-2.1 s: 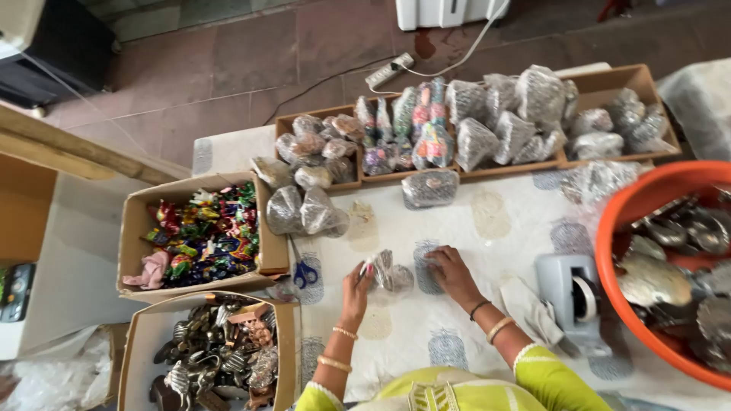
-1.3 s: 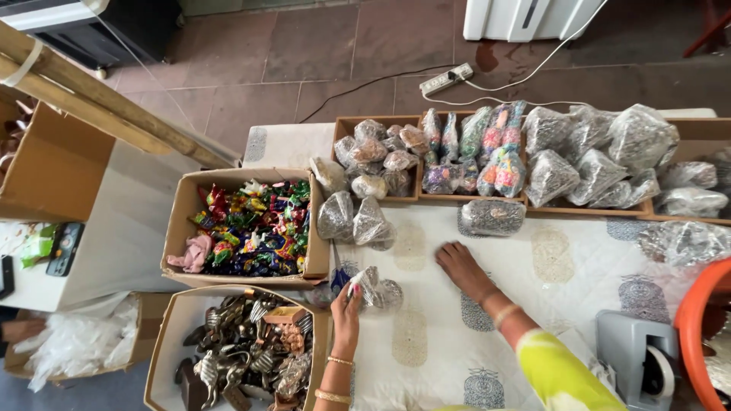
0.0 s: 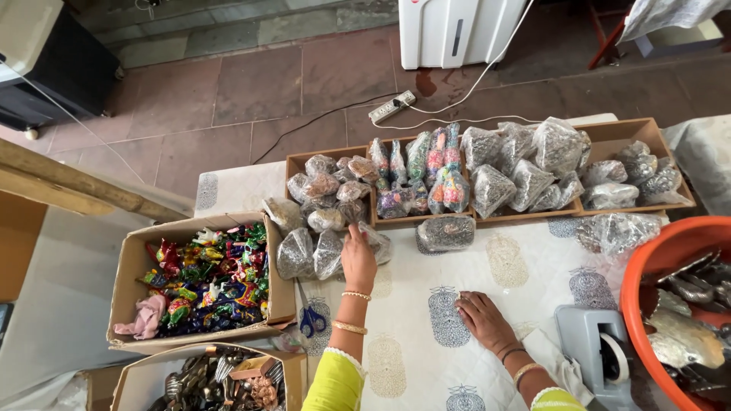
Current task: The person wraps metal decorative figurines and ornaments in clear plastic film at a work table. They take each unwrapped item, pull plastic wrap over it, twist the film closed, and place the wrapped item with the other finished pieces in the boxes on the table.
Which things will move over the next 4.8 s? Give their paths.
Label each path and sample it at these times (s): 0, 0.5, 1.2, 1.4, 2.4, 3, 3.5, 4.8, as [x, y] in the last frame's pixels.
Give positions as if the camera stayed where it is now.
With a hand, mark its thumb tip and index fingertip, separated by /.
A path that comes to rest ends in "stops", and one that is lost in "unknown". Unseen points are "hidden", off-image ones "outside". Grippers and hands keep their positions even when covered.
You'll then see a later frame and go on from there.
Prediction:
left hand: [361, 239]/[355, 229] [347, 235]/[345, 225] [359, 260]/[370, 228] [356, 258]/[369, 230] [418, 379]/[416, 348] [417, 379]/[417, 351] [417, 380]/[417, 353] [418, 374]/[420, 347]
right hand: [461, 311]/[458, 303] [461, 311]/[459, 303] [463, 312]/[461, 303] [463, 311]/[461, 303] [468, 299]/[465, 291] [450, 274]/[449, 268] [404, 284]/[404, 260] outside

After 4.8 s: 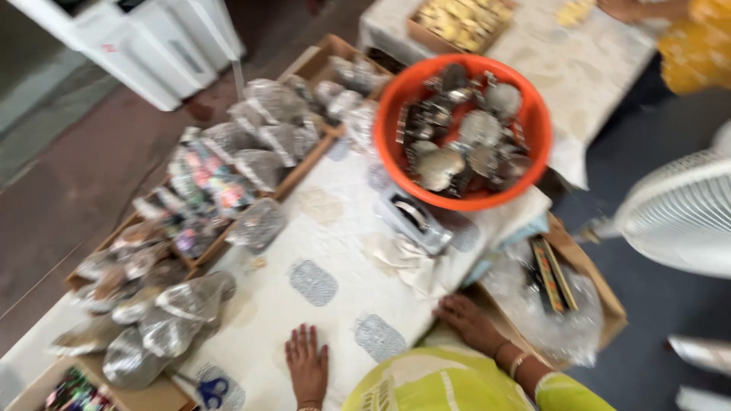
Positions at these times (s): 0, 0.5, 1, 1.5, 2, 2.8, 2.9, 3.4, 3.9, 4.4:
left hand: [326, 345]/[311, 325] [326, 381]/[307, 363] [325, 381]/[306, 365] [315, 365]/[307, 356] [326, 366]/[321, 349] [320, 372]/[316, 354] [320, 372]/[315, 354] [320, 378]/[316, 358] stops
right hand: [448, 321]/[435, 310] [480, 278]/[485, 268] [498, 261]/[502, 260] [538, 225]/[530, 225] [480, 292]/[481, 274] [460, 260]/[460, 257] [484, 262]/[481, 264] [475, 265]/[474, 259] [437, 260]/[434, 258] [472, 266]/[482, 249]

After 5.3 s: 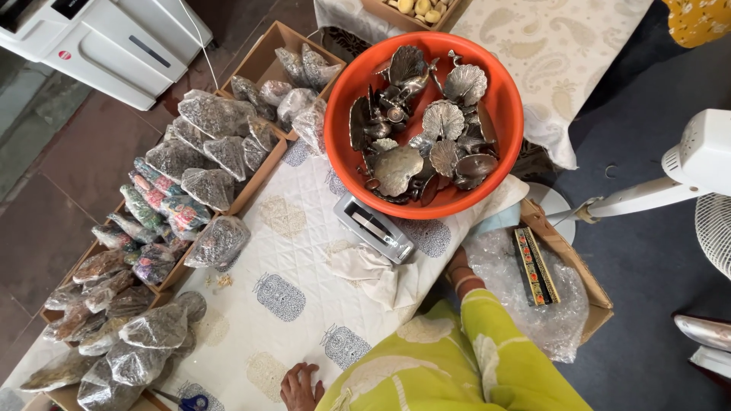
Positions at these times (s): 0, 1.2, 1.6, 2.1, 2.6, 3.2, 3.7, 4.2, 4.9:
clear bubble wrap sheet: hidden [512, 254] [514, 247] [524, 237] [486, 247] [320, 307] [295, 325] [290, 326] [301, 323]
left hand: [319, 381]/[316, 364] [311, 359]/[311, 350] [336, 330]/[337, 324] [328, 336]/[330, 332] [366, 315]/[360, 288] [312, 320]/[298, 301] [288, 342]/[276, 328] [287, 345]/[276, 332] [292, 337]/[288, 313]
right hand: [446, 237]/[435, 234] [511, 260]/[523, 270] [519, 249]/[531, 254] [536, 231]/[536, 231] [526, 264]/[504, 251] [499, 249]/[504, 247] [505, 224]/[513, 214] [525, 239]/[542, 232] [324, 330]/[317, 305]

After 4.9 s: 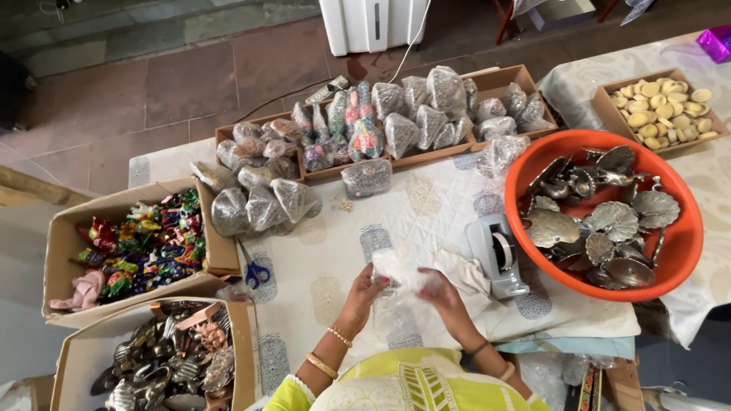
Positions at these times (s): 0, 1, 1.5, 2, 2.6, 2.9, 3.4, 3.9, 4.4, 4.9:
clear bubble wrap sheet: [397, 276] [393, 263] [388, 257] [382, 266] [385, 259] [388, 257] [389, 255] [388, 257] [391, 259] [392, 261]
left hand: [386, 281]/[387, 263] [366, 281]/[369, 276] [377, 283]/[374, 263] [340, 291]/[331, 275] [374, 300]/[374, 294] [359, 295]/[362, 290] [370, 294]/[373, 279] [374, 291]/[382, 264] [360, 305]/[374, 266] [400, 299]/[409, 265]
right hand: [417, 294]/[417, 273] [400, 271]/[403, 259] [397, 268]/[408, 244] [424, 282]/[427, 248] [422, 265]/[430, 250] [430, 261]/[433, 256] [425, 249]/[434, 237] [415, 291]/[420, 288] [426, 290]/[424, 275] [428, 287]/[438, 264]

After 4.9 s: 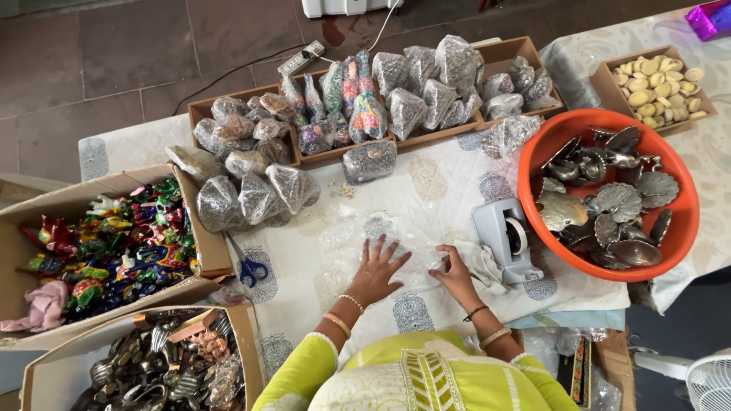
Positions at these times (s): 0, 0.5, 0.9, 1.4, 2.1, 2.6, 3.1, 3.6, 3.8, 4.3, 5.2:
clear bubble wrap sheet: [391, 249] [399, 256] [409, 259] [407, 249] [407, 243] [392, 251] [387, 246] stops
left hand: [402, 286]/[409, 252] [395, 255]/[407, 239] [397, 220]/[393, 219] [420, 243]/[421, 213] [408, 249]/[401, 225] [397, 307]/[384, 271] [394, 265]/[382, 236] [395, 268]/[382, 235] [396, 266]/[383, 234] [378, 267]/[363, 241] [373, 264]/[357, 237]
right hand: [429, 273]/[437, 249] [438, 274]/[444, 255] [451, 278]/[459, 264] [458, 278]/[459, 277] [466, 280]/[474, 274] [420, 245]/[423, 227] [409, 252]/[411, 227] [403, 265]/[410, 235] stops

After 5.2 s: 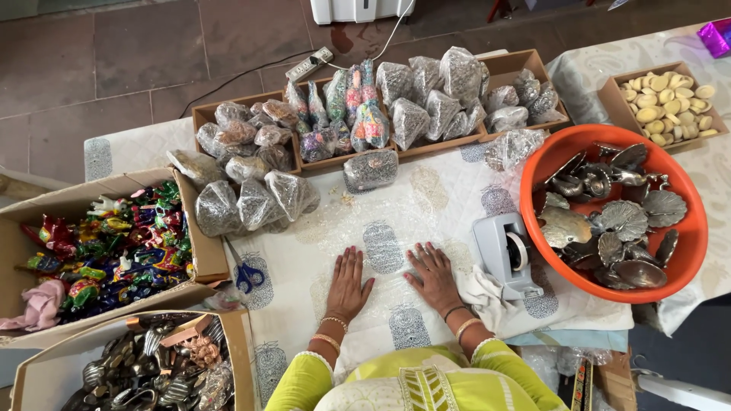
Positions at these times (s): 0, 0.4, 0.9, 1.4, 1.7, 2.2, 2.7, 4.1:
left hand: [373, 277]/[358, 249] [376, 280]/[360, 250] [376, 281]/[359, 249] [368, 291]/[350, 255] [365, 296]/[349, 254] [365, 299]/[350, 252] [366, 298]/[352, 255] [391, 276]/[384, 239]
right hand: [405, 275]/[408, 250] [404, 275]/[406, 251] [404, 273]/[406, 250] [415, 270]/[410, 252] [421, 285]/[413, 250] [421, 287]/[412, 249] [418, 282]/[414, 250] [405, 258]/[406, 226]

